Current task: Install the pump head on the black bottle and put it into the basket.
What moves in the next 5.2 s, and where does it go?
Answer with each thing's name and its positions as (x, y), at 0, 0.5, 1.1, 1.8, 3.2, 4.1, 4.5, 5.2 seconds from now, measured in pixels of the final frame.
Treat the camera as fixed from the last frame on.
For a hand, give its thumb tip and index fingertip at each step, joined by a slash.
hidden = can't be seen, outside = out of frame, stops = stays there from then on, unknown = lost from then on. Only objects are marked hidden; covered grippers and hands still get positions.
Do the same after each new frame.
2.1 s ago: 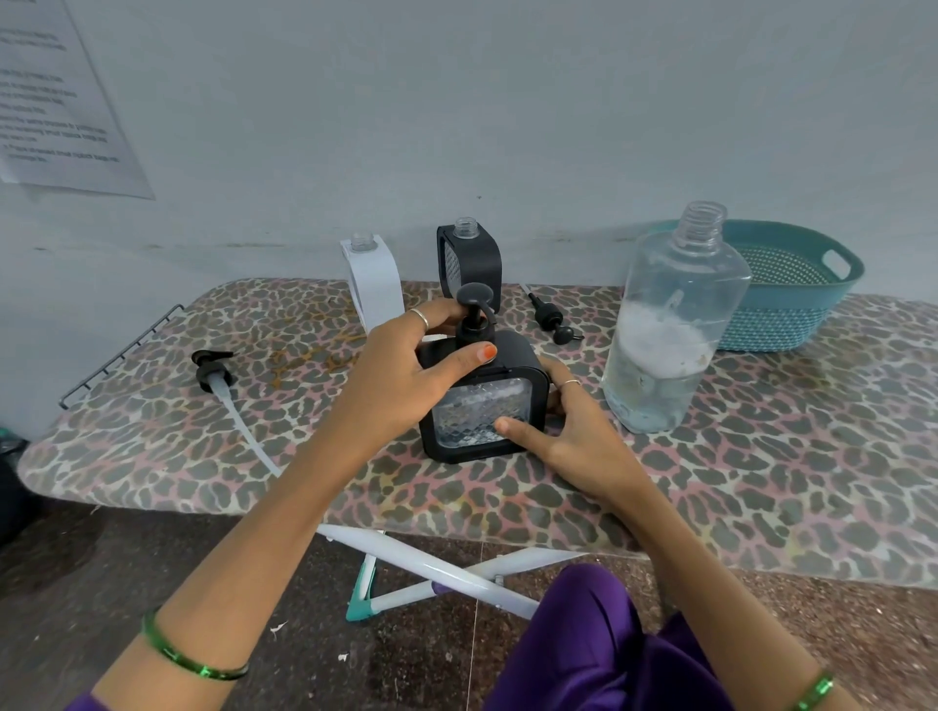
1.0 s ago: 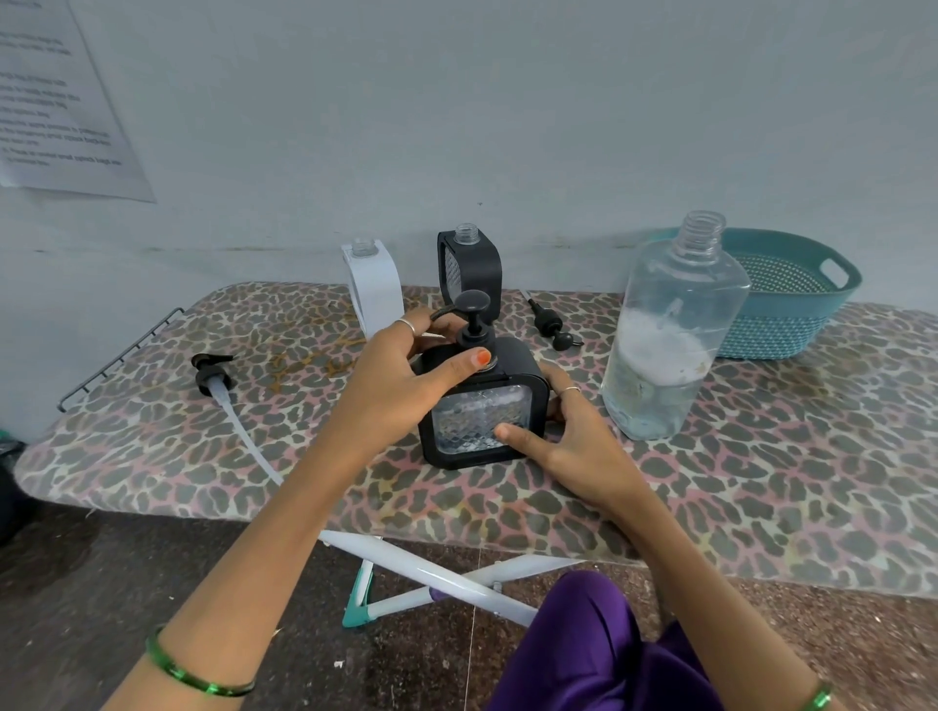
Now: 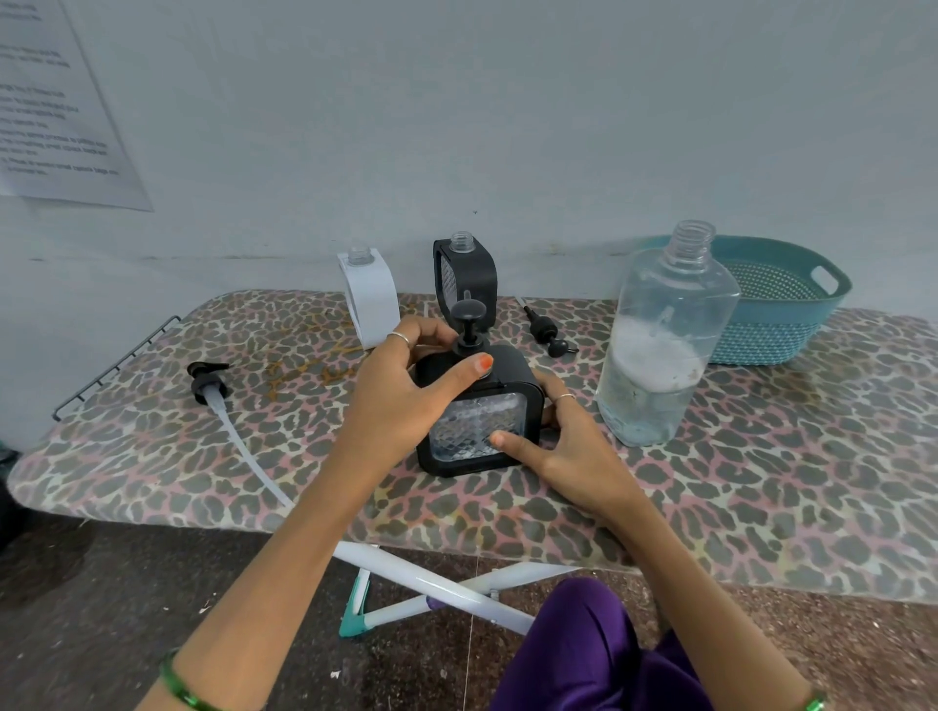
black square soap bottle: (479, 415) (480, 414) (481, 414) (479, 413) (480, 413) (477, 414) (475, 417) (576, 270)
black pump head: (469, 325) (472, 328) (473, 329) (470, 330) (469, 330) (470, 325) (469, 330) (644, 105)
left hand: (484, 358)/(463, 337) (493, 360)/(463, 332) (478, 357)/(471, 322) (474, 357)/(472, 327) (495, 363)/(469, 338) (483, 365)/(483, 329) (454, 349)/(460, 335) (482, 413)/(473, 393)
right hand: (492, 434)/(510, 371) (490, 432)/(511, 369) (490, 434)/(513, 369) (490, 435)/(510, 372) (491, 436)/(511, 372) (494, 435)/(505, 372) (480, 428)/(493, 351) (581, 265)/(640, 236)

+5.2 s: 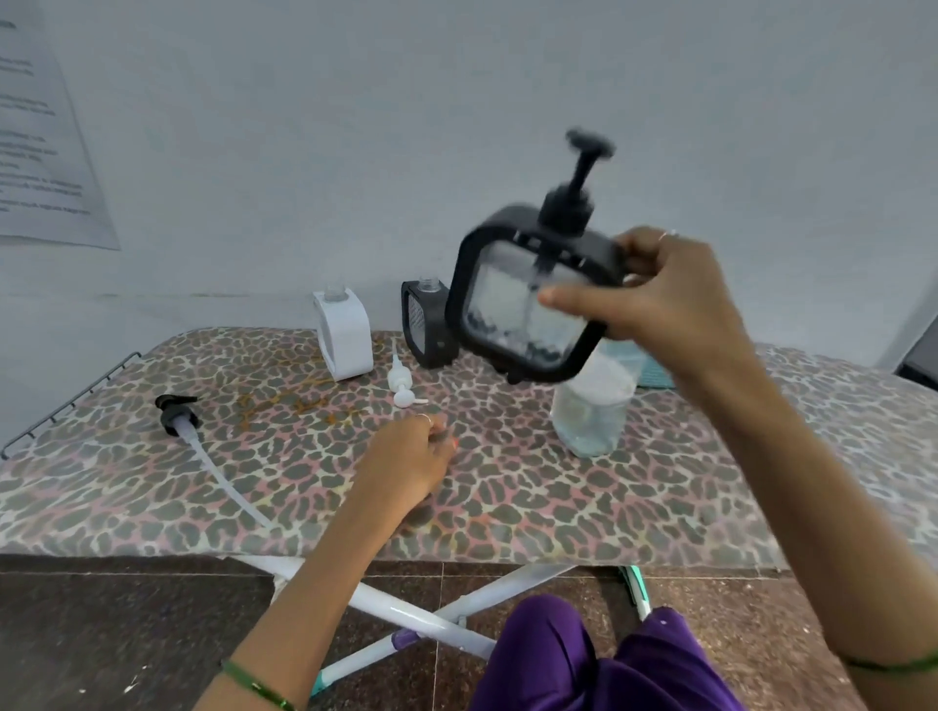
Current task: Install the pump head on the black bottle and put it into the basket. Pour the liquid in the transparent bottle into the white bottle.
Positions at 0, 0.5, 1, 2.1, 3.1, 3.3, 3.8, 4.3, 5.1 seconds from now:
black square soap bottle: (533, 296) (743, 232) (690, 296) (696, 312) stops
black pump head: (576, 182) (779, 151) (692, 248) (710, 280) stops
large transparent bottle: (595, 396) (595, 396) (595, 396) (595, 396) (541, 381) (542, 380) (543, 380) (543, 380) (530, 355)
white square soap bottle: (343, 333) (343, 333) (343, 333) (343, 333) (343, 333) (343, 333) (342, 308) (362, 311) (422, 414)
left hand: (452, 432)/(442, 416) (500, 467)/(464, 429) (501, 470)/(471, 428) (501, 474)/(471, 436) (499, 465)/(458, 439) (467, 415)/(448, 409) (388, 317)/(303, 297) (375, 324)/(331, 281) (436, 452)/(387, 380)
right hand: (537, 293)/(579, 274) (735, 216)/(783, 227) (676, 283)/(710, 291) (690, 314)/(668, 306) (508, 403)/(537, 358) (507, 405)/(540, 355) (506, 413)/(539, 360) (502, 408)/(540, 356) (499, 402)/(533, 337)

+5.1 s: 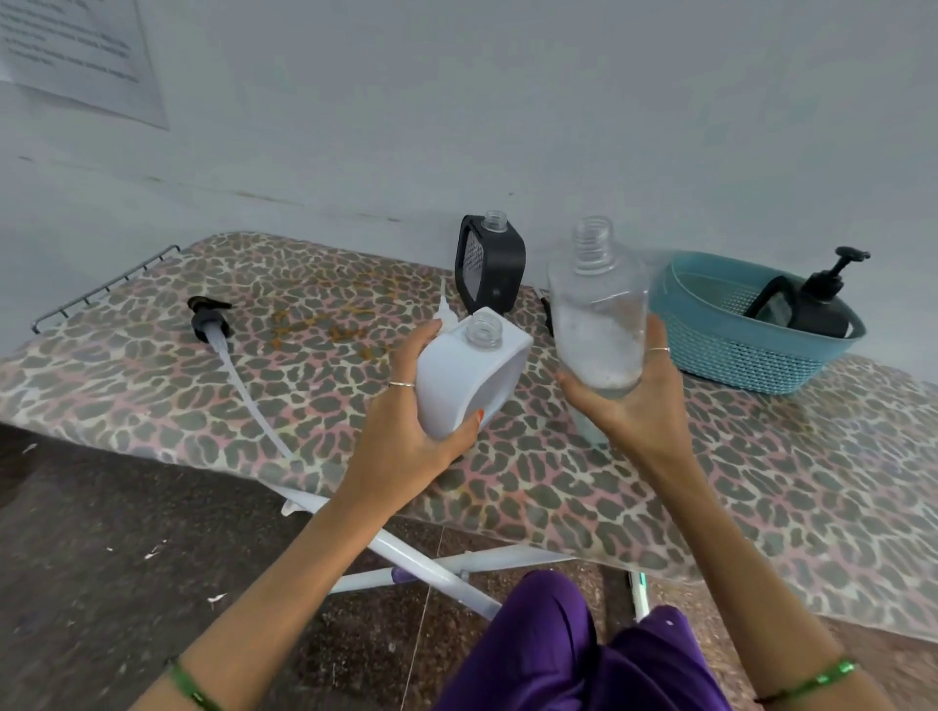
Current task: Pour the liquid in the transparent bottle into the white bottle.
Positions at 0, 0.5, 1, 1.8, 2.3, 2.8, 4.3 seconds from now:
large transparent bottle: (598, 325) (624, 314) (610, 321) (603, 312) (601, 307) (600, 303) (608, 288)
right hand: (559, 374)/(613, 306) (613, 380)/(653, 273) (622, 383)/(637, 268) (622, 371)/(630, 257) (624, 366)/(629, 247) (621, 359)/(627, 243) (629, 328)/(638, 222)

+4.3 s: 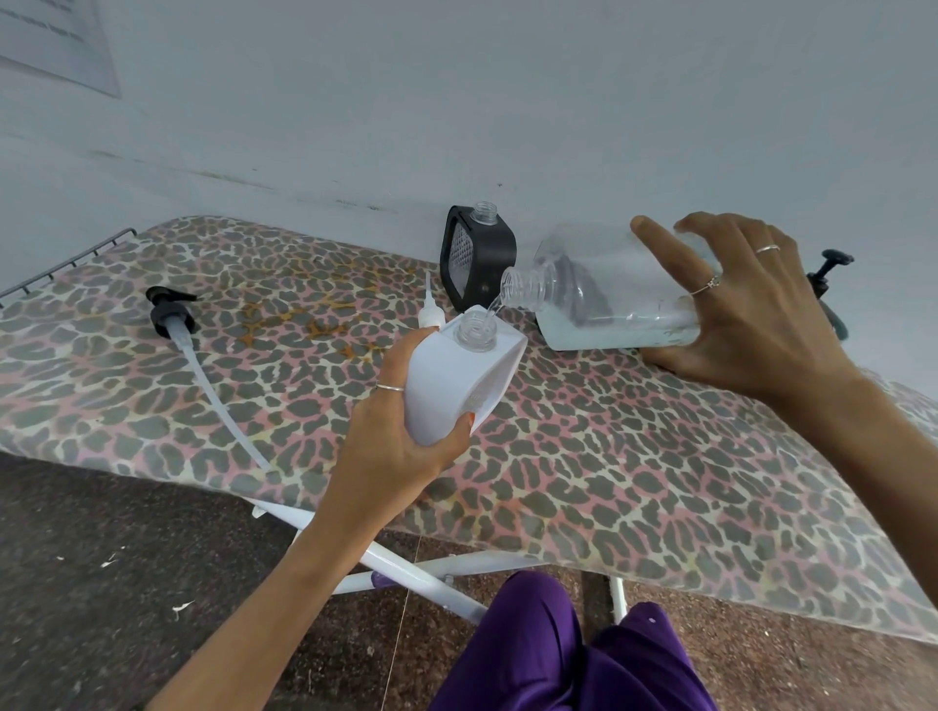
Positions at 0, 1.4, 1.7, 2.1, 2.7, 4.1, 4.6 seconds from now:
left hand: (474, 418)/(433, 329) (465, 391)/(440, 318) stops
right hand: (631, 330)/(643, 219) (634, 325)/(646, 216) (639, 332)/(649, 214) (639, 329)/(647, 213) (644, 327)/(648, 208) (642, 331)/(646, 217) (651, 327)/(652, 210)

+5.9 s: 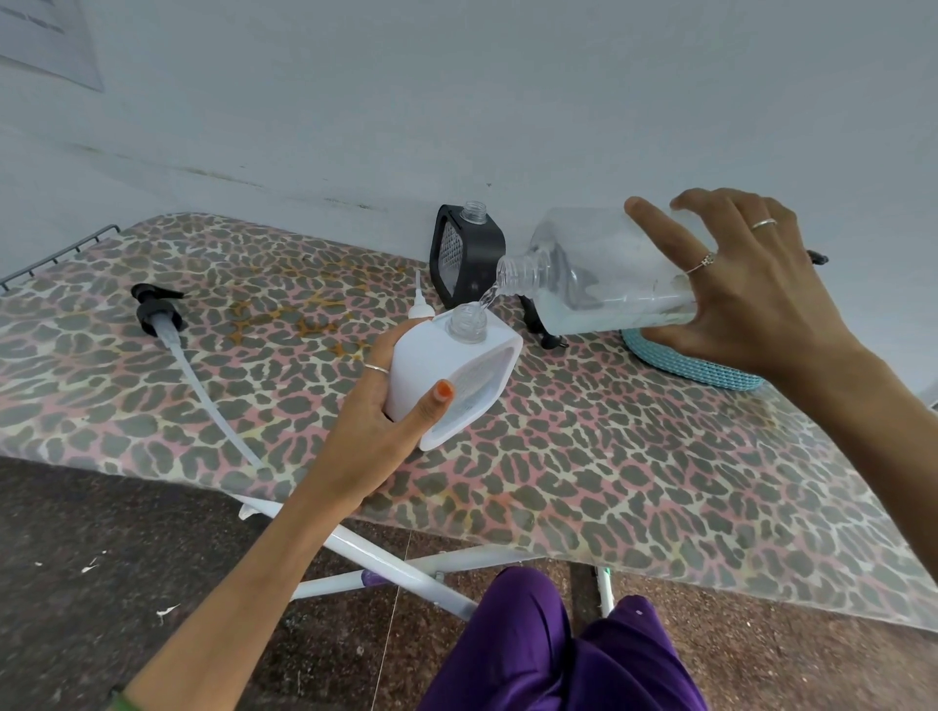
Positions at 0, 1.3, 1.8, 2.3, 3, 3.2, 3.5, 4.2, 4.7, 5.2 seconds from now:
large transparent bottle: (607, 271) (616, 270) (617, 263) (615, 263) (612, 265) (612, 266) (610, 268) (602, 277) (572, 313) (658, 339)
left hand: (451, 380)/(433, 317) (450, 380)/(432, 317) (449, 381)/(432, 315) (449, 380)/(430, 315) (448, 380)/(432, 315) (451, 379)/(431, 316) (449, 382)/(431, 314) (449, 381)/(432, 314) (452, 385)/(430, 320) (475, 418)/(434, 323)
right hand: (643, 310)/(641, 199) (652, 311)/(651, 196) (653, 303)/(657, 186) (650, 301)/(653, 188) (646, 303)/(649, 189) (647, 305)/(646, 190) (646, 301)/(643, 191) (636, 314)/(634, 203) (589, 378)/(604, 259) (595, 366)/(667, 309)

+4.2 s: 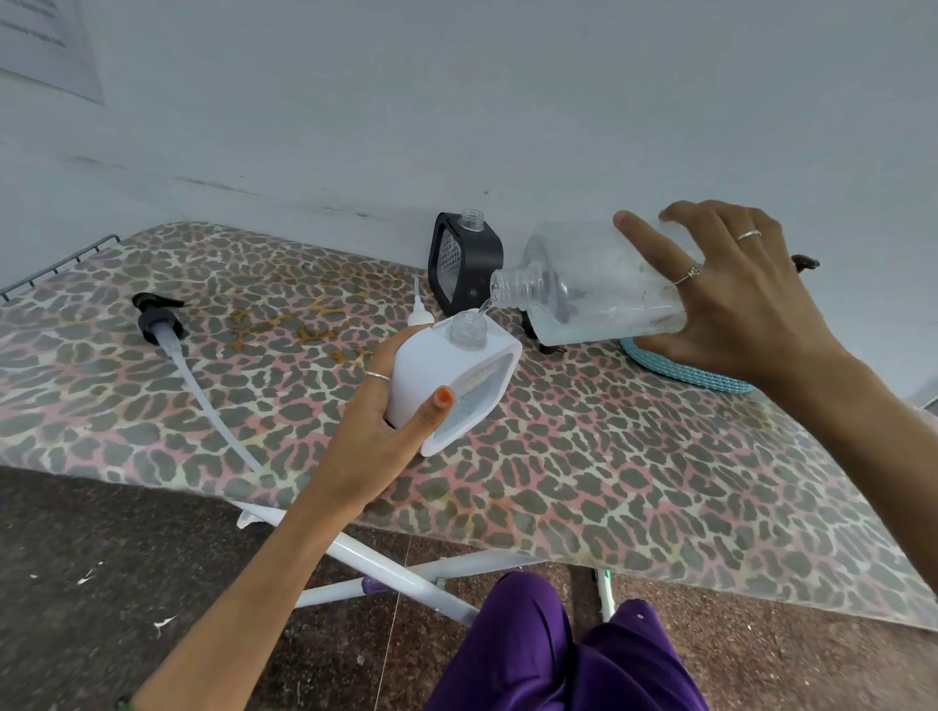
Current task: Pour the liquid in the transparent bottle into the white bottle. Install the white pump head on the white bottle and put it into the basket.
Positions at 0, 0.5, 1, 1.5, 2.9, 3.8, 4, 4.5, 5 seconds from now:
large transparent bottle: (599, 283) (570, 318) (655, 343) (677, 354) (684, 349) stops
white square soap bottle: (454, 380) (449, 381) (458, 376) (459, 375) (523, 400) stops
white pump head: (419, 311) (419, 311) (419, 311) (419, 311) (419, 311) (466, 99) (507, 136) (546, 221) (554, 283)
left hand: (450, 386)/(433, 321) (453, 391)/(431, 326) (476, 422)/(434, 329) (476, 416)/(434, 330) (408, 306)/(458, 293) (477, 87)/(471, 81) (523, 122)/(518, 123) (566, 222)/(560, 204) (577, 290)/(563, 270)
right hand: (633, 319)/(629, 210) (588, 382)/(601, 266) (593, 370)/(663, 314) (645, 403)/(704, 356) (527, 439)/(578, 373) stops

